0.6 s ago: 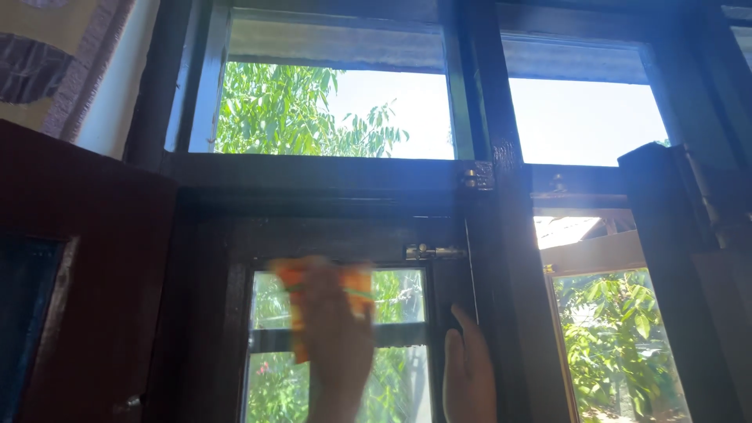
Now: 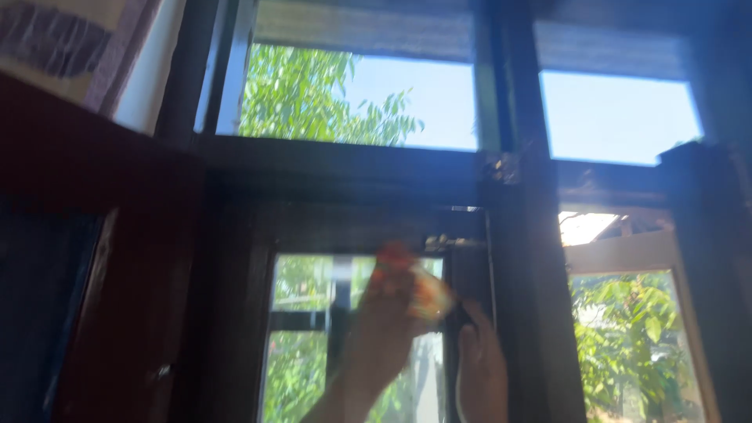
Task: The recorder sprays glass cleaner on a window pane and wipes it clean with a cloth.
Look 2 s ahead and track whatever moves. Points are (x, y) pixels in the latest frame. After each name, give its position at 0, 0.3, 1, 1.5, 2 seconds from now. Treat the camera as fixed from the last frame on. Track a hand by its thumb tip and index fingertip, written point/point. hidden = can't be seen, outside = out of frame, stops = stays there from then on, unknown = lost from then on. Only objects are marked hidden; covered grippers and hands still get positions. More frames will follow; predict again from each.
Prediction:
orange patterned cloth: (411, 286) outside (381, 311) (373, 311) (312, 294)
left hand: (412, 323)/(405, 293) outside/(429, 420) (371, 338)/(400, 320) (376, 366)/(385, 325) (346, 339)/(340, 293)
right hand: (468, 330)/(470, 306) (469, 358)/(467, 333) (475, 375)/(478, 348) (477, 376)/(478, 351) (473, 388)/(472, 362)

